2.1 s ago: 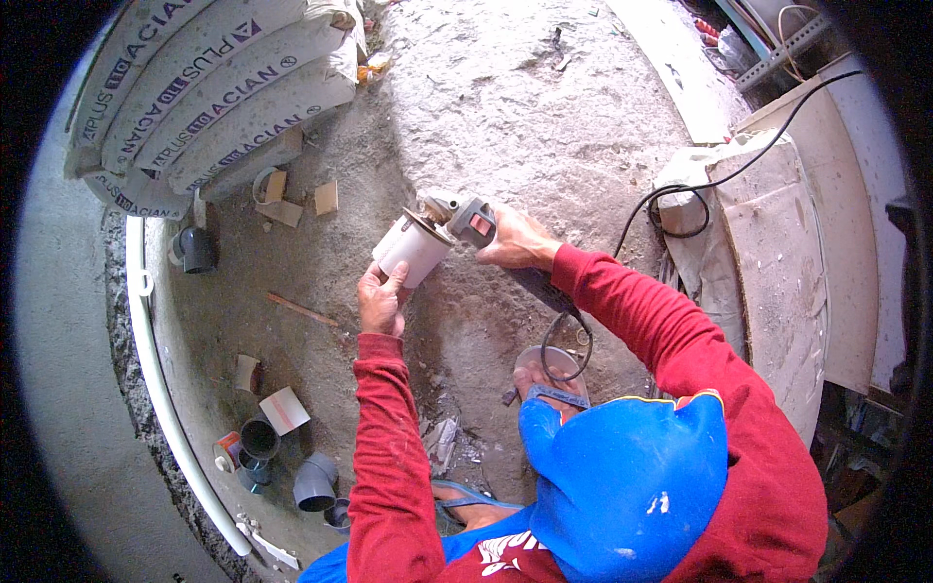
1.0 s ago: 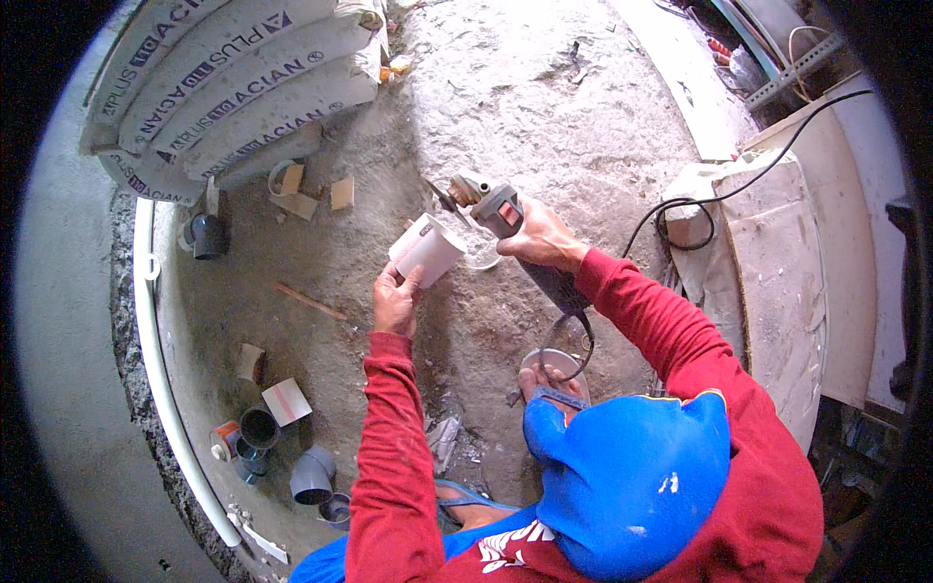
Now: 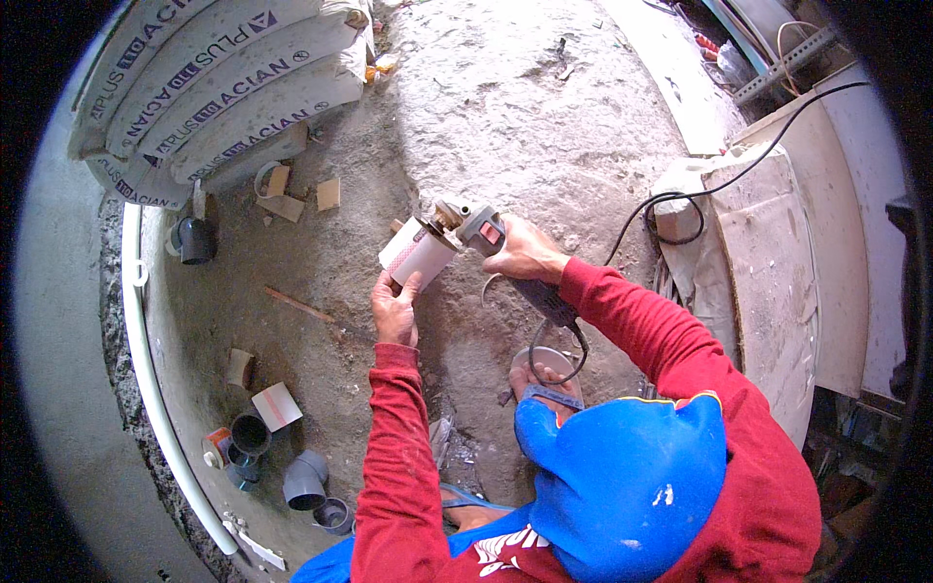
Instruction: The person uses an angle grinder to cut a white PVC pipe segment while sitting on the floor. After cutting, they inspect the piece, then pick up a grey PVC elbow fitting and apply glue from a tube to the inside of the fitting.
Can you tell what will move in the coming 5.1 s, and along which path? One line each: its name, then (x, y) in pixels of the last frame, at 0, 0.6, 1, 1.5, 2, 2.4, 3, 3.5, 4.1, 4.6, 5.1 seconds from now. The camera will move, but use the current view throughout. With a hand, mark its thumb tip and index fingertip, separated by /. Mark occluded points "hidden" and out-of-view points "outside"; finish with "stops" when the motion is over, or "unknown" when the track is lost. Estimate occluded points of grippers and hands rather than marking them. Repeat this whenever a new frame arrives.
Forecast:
white PVC pipe segment: (417, 254) (417, 253) (418, 253) (416, 254) (413, 251) (413, 250) (413, 250) (412, 249) (411, 249) (400, 239) (400, 236)
grey corded angle grinder: (504, 252) (503, 252) (502, 252) (515, 237) (521, 251) (520, 249) (503, 246) (502, 247) (512, 241) (523, 250) (519, 244)
left hand: (417, 271)/(407, 256) (416, 270)/(406, 255) (415, 270)/(404, 254) (413, 270)/(403, 255) (414, 271)/(402, 256) (419, 270)/(407, 256) (420, 271)/(407, 258) (421, 271)/(406, 254) (414, 269)/(402, 253) (395, 247)/(385, 235) (398, 245)/(390, 235)
right hand: (490, 265)/(497, 238) (488, 265)/(494, 235) (487, 264)/(494, 232) (498, 251)/(503, 221) (505, 266)/(510, 235) (505, 262)/(506, 237) (484, 257)/(483, 223) (486, 258)/(490, 227) (494, 257)/(498, 228) (507, 263)/(514, 237) (503, 260)/(505, 230)

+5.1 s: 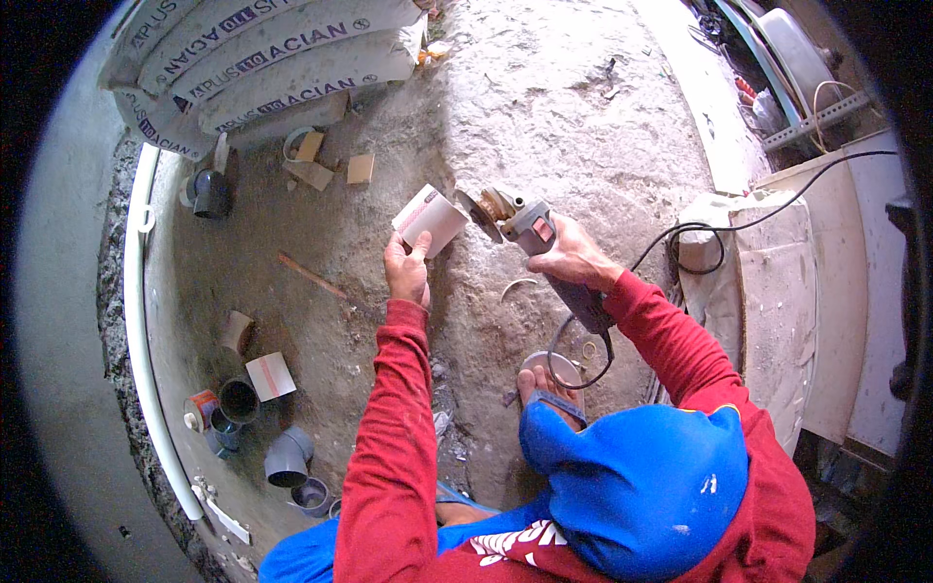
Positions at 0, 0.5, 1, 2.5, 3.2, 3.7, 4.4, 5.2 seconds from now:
white PVC pipe segment: (429, 222) (430, 221) (430, 220) (431, 218) (430, 219) (427, 220) (426, 223) (416, 274)
left hand: (426, 230)/(418, 219) (427, 229)/(419, 216) (429, 229)/(421, 216) (429, 226)/(423, 218) (427, 226)/(421, 217) (420, 227)/(416, 218) (418, 231)/(414, 220) (386, 274)/(392, 268)

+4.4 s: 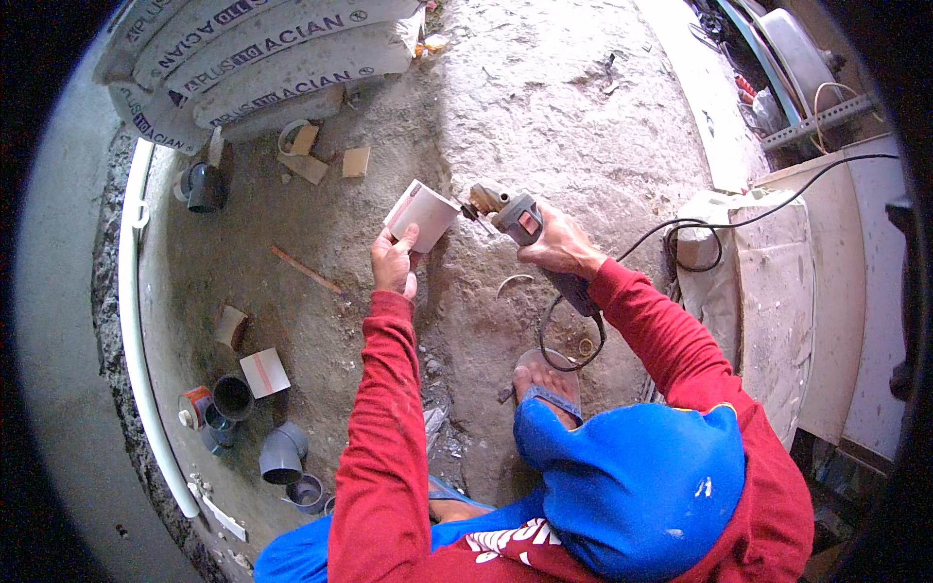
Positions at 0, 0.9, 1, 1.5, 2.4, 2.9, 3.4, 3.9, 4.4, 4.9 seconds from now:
white PVC pipe segment: (421, 217) (411, 269) (414, 272) (402, 284) (431, 260) (453, 257) (448, 266) stops
grey corded angle grinder: (538, 239) (539, 242) (545, 242) (551, 230) (549, 233) (550, 230) (523, 221) (523, 215) (536, 219) (546, 219)
left hand: (413, 225)/(409, 214) (381, 269)/(387, 263) (384, 280)/(372, 273) (417, 305)/(375, 267) (445, 285)/(404, 250) (469, 279)/(427, 244) stops
right hand: (521, 252)/(526, 216) (540, 264)/(546, 224) (547, 260)/(554, 223) (549, 254)/(557, 216) (549, 255)/(556, 220) (550, 254)/(557, 215) (534, 239)/(533, 209) (530, 226)/(533, 199) (546, 232)/(544, 203) (553, 233)/(553, 205)

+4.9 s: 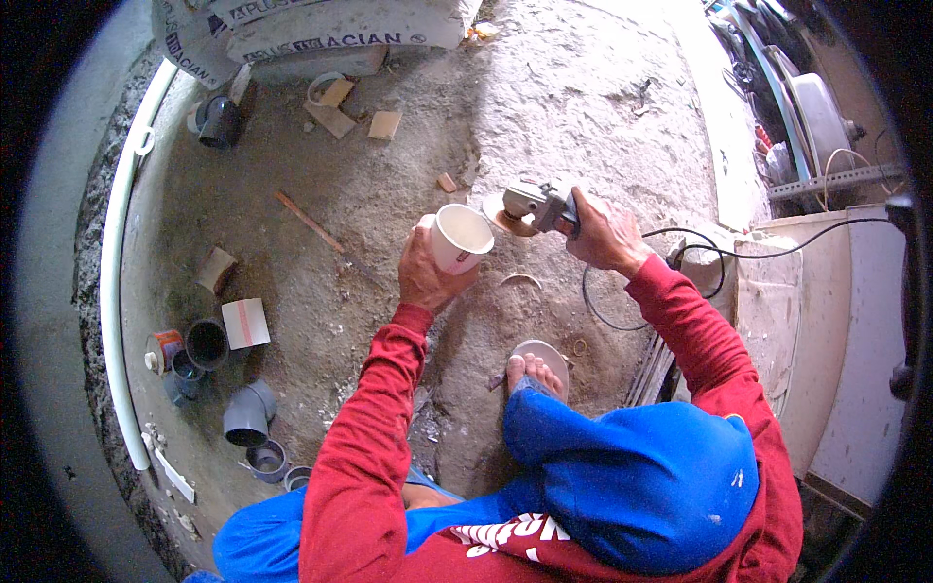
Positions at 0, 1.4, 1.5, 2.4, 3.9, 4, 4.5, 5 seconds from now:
grey corded angle grinder: (566, 216) (556, 210) (543, 205) (562, 218) stops
right hand: (571, 230)/(575, 204) (561, 224)/(566, 195) (549, 218)/(555, 191) (561, 227)/(569, 202) (563, 236)/(565, 205) stops

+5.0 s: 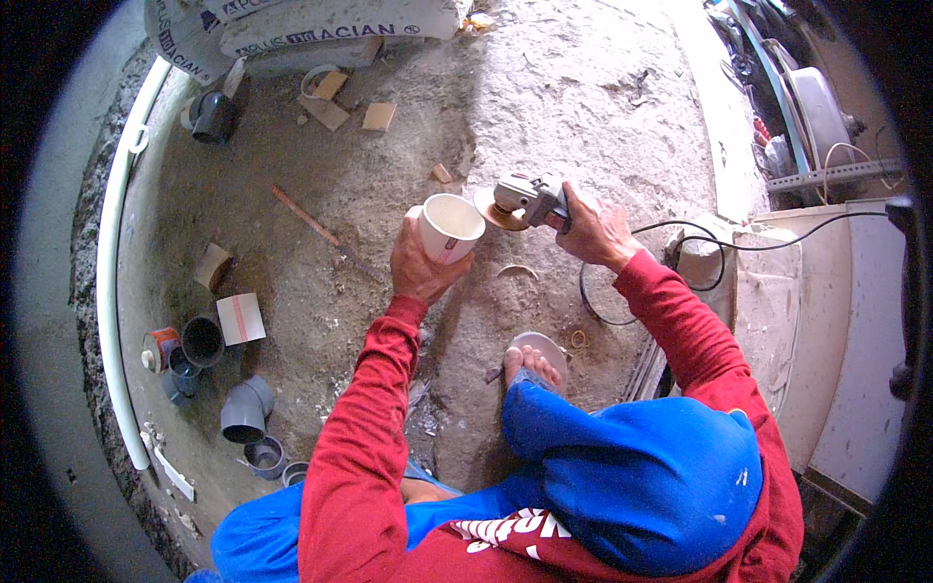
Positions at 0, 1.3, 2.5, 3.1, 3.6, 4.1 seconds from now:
white PVC pipe segment: (450, 229) (424, 228) (452, 217) (456, 213) (447, 212) (442, 221)
grey corded angle grinder: (557, 211) (560, 195) (548, 191) (548, 190) (559, 187) (558, 197)
left hand: (470, 254)/(433, 211) (446, 236)/(404, 208) (414, 211)/(439, 211) (414, 212)/(441, 213) (412, 211)/(436, 210) (420, 214)/(437, 216)
right hand: (560, 225)/(565, 195) (561, 212)/(570, 187) (547, 210)/(560, 176) (549, 208)/(562, 166) (560, 205)/(572, 172) (557, 220)/(570, 183)

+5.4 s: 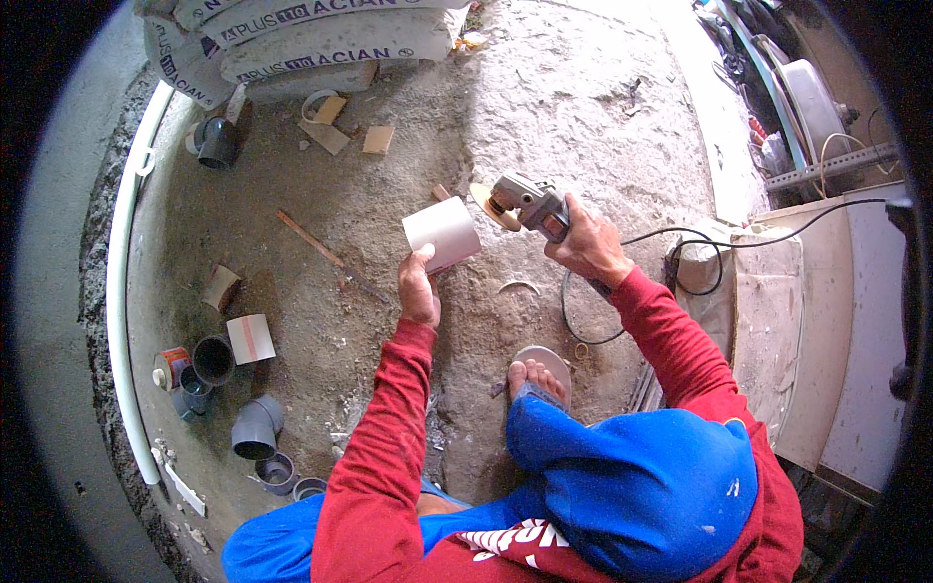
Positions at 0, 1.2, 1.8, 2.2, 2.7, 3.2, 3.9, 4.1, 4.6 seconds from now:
grey corded angle grinder: (555, 220) (544, 231) (540, 233) (553, 243) (538, 230) (543, 236) (550, 246) (555, 250) (537, 225)
left hand: (424, 246)/(433, 236) (444, 265)/(438, 266) (444, 261)/(437, 260) (445, 258)/(438, 259) (445, 259)/(435, 257) (446, 261)/(438, 257) (444, 256)/(439, 253) stops
right hand: (554, 244)/(566, 206) (544, 257)/(554, 221) (541, 257)/(550, 223) (553, 267)/(560, 227) (541, 257)/(548, 218) (545, 261)/(554, 229) (550, 268)/(559, 234) (556, 274)/(563, 235) (538, 253)/(547, 215)

